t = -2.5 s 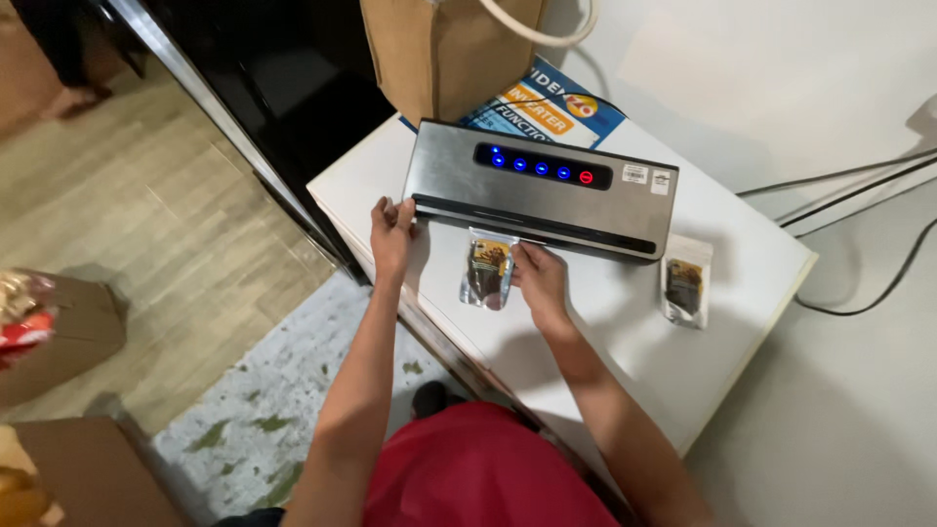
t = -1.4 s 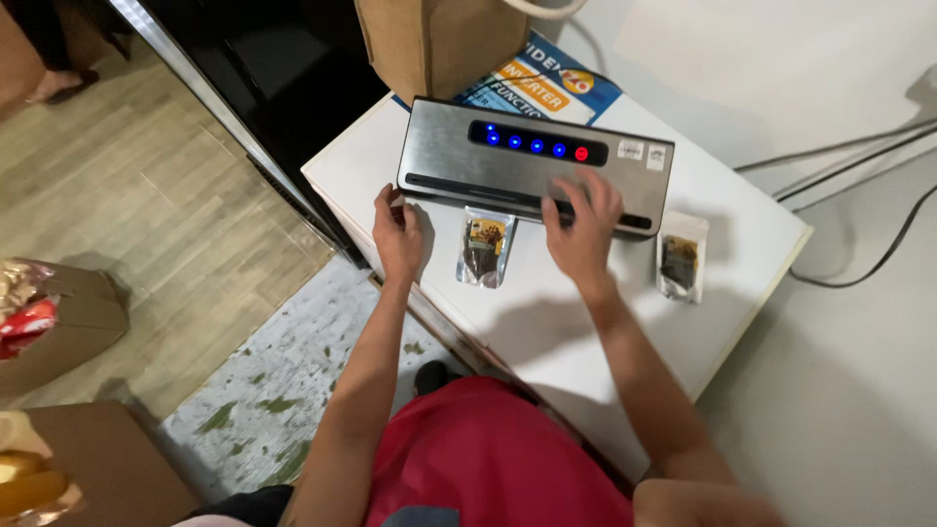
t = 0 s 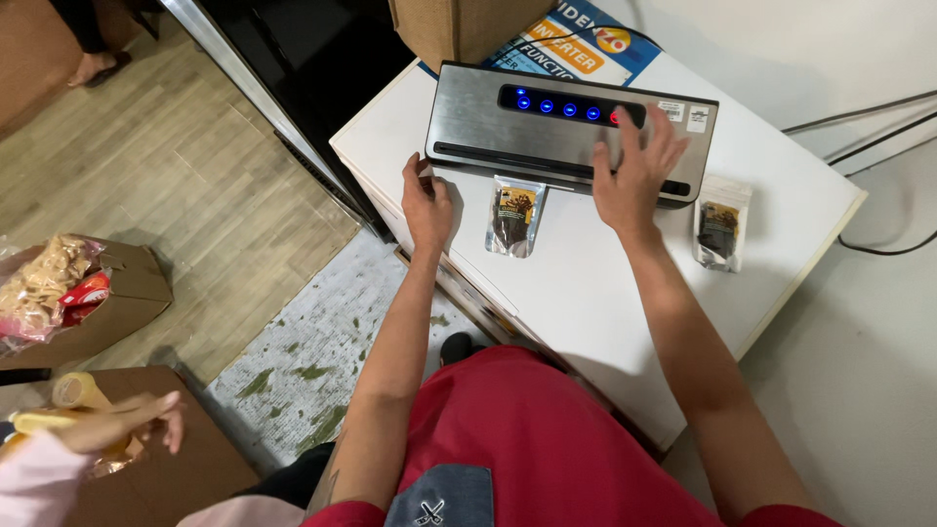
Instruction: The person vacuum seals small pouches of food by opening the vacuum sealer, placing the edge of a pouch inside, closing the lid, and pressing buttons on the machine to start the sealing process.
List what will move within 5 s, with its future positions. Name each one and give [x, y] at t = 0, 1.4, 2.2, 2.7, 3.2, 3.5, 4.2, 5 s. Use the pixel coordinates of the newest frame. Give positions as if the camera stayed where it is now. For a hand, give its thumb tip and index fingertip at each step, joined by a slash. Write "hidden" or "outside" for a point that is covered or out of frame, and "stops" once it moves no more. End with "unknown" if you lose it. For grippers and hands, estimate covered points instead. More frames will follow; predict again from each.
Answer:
right hand: [602, 143]/[614, 112] [678, 147]/[722, 132] [558, 137]/[567, 111] [582, 108]/[596, 68] [578, 112]/[592, 85] [571, 168]/[594, 83] [567, 165]/[595, 87] [569, 108]/[594, 86]

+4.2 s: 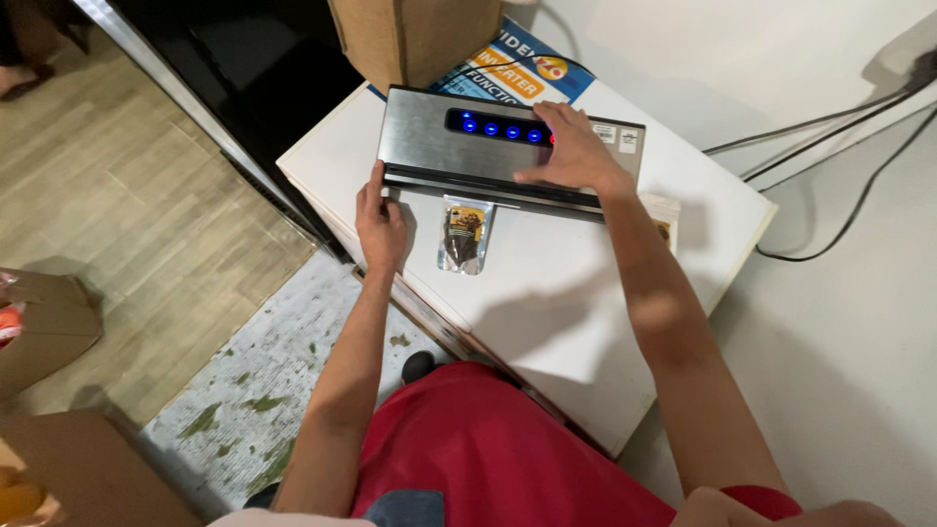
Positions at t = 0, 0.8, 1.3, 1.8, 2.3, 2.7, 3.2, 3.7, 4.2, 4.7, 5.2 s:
silver and black vacuum sealer: [511, 151] [511, 151] [511, 151] [511, 151] [511, 151] [511, 151] [511, 151] [496, 146] [453, 129] [451, 126] [446, 125]
silver food pouch with yellow label: [464, 236] [464, 236] [464, 236] [464, 236] [464, 236] [464, 236] [464, 236] [464, 236] [464, 236] [464, 236] [422, 215]
left hand: [387, 202]/[379, 163] [385, 203]/[378, 163] [383, 203]/[375, 163] [384, 203]/[374, 162] [384, 203]/[374, 162] [384, 203]/[374, 162] [383, 202]/[373, 162] [364, 167]/[358, 156] [334, 168]/[320, 158] [343, 184]/[313, 180] [388, 210]/[376, 196]
right hand: [513, 181]/[537, 108] [513, 128]/[536, 108] [520, 122]/[534, 106] [533, 116]/[533, 105] [532, 123]/[535, 105] [535, 124]/[535, 104] [594, 135]/[606, 120] [607, 138]/[615, 145] [556, 113]/[568, 105] [568, 140]/[574, 120] [571, 131]/[566, 108]

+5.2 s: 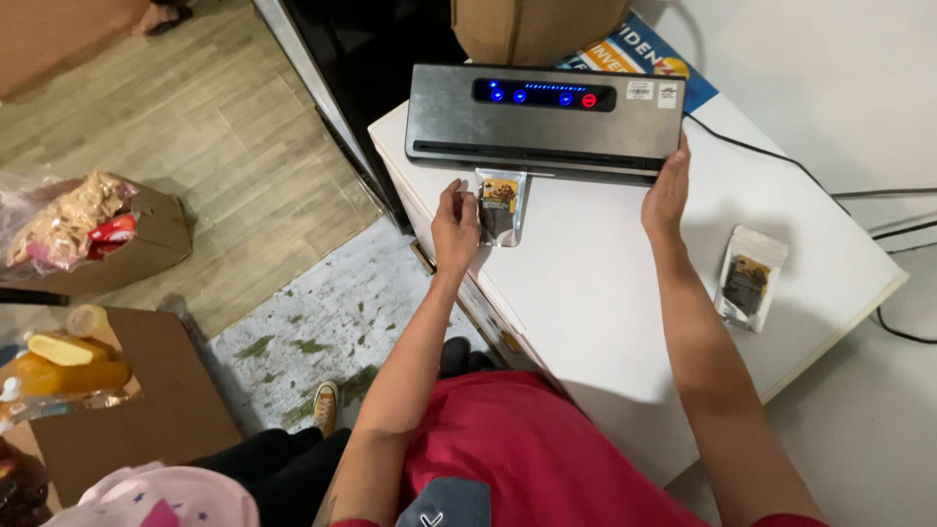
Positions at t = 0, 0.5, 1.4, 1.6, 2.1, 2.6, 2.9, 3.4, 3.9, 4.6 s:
left hand: [468, 198]/[459, 182] [465, 193]/[467, 186] [467, 200]/[468, 189] [468, 200]/[469, 190] [427, 155]/[399, 148] [426, 145]/[398, 142] [429, 142]/[399, 144] [427, 144]/[401, 145] [463, 176]/[432, 171] [517, 230]/[462, 196]
right hand: [680, 150]/[679, 123] [676, 158]/[680, 135] [674, 153]/[677, 133] [671, 155]/[682, 140] [631, 159]/[673, 143] [645, 161]/[678, 152] [648, 159]/[679, 154] [651, 161]/[678, 156] [639, 164]/[686, 147] [600, 179]/[669, 140]

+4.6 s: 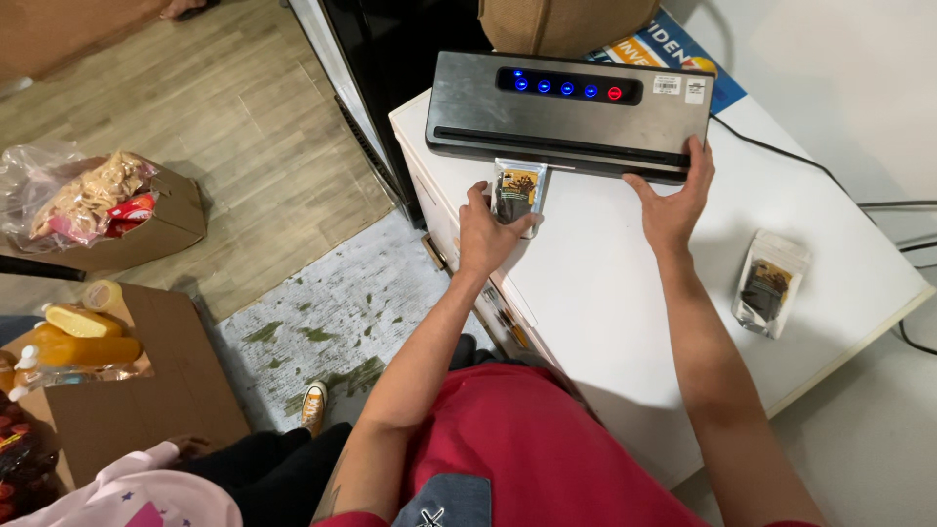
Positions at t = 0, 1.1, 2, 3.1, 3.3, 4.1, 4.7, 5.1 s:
silver and black vacuum sealer: [570, 117] [572, 107] [573, 96] [571, 112] [569, 114] [583, 81] stops
silver food pouch with yellow label: [517, 196] [516, 190] [534, 196] [728, 242] stops
brown paper bag of pouches: [564, 26] [564, 26] [564, 26] [564, 26] [564, 26] [564, 26] outside outside
left hand: [537, 220]/[484, 184] [525, 215]/[484, 190] [529, 220]/[501, 194] [506, 169]/[496, 149] [506, 189]/[497, 169] [511, 208]/[512, 189] [525, 217]/[531, 204] outside
right hand: [624, 173]/[697, 137] [649, 136]/[737, 106] [698, 38]/[770, 10] [647, 163]/[702, 137] [641, 174]/[689, 152] outside outside outside/[613, 1]

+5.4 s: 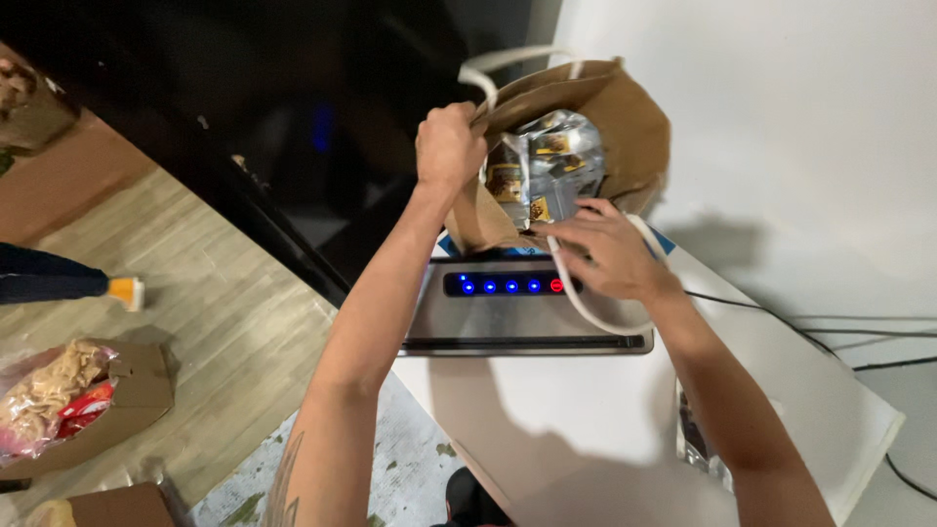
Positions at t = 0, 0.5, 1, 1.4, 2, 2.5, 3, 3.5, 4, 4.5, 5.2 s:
brown paper bag of pouches: [556, 161] [574, 172] [578, 179] [610, 165] [579, 191] [565, 180] [546, 174] [543, 169] [533, 173] [530, 231] [530, 231]
left hand: [474, 131]/[477, 126] [478, 133]/[486, 125] [484, 139]/[485, 127] [516, 118]/[523, 97] [504, 127]/[520, 110] [497, 117]/[495, 109] [490, 110]/[464, 119] [479, 100]/[454, 113] [465, 179]/[430, 139] [402, 343]/[400, 323] [548, 440]/[535, 407]
right hand: [559, 250]/[537, 232] [583, 277]/[573, 237] [643, 252]/[658, 260] [619, 237]/[622, 234] [606, 263]/[609, 253] [630, 258]/[652, 211] [577, 199]/[567, 185] [576, 177]/[582, 171] [572, 158]/[573, 153] unknown

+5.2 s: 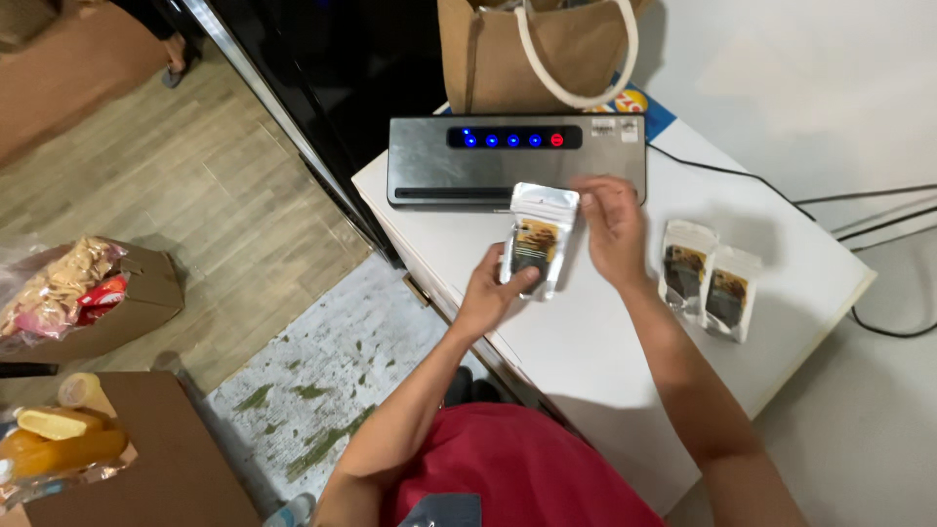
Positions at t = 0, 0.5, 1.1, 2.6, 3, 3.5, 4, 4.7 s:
silver food pouch with yellow label: [537, 240] [515, 254] [503, 254] [500, 241] stops
left hand: [535, 272]/[525, 248] [522, 274]/[507, 262] [510, 272]/[494, 263] [507, 253]/[490, 248] stops
right hand: [594, 194]/[593, 181] [592, 211]/[627, 163] [602, 198]/[641, 160] [601, 201]/[648, 168] [597, 211]/[640, 179] [633, 182]/[657, 159] [650, 124]/[648, 125] [530, 220]/[528, 220]

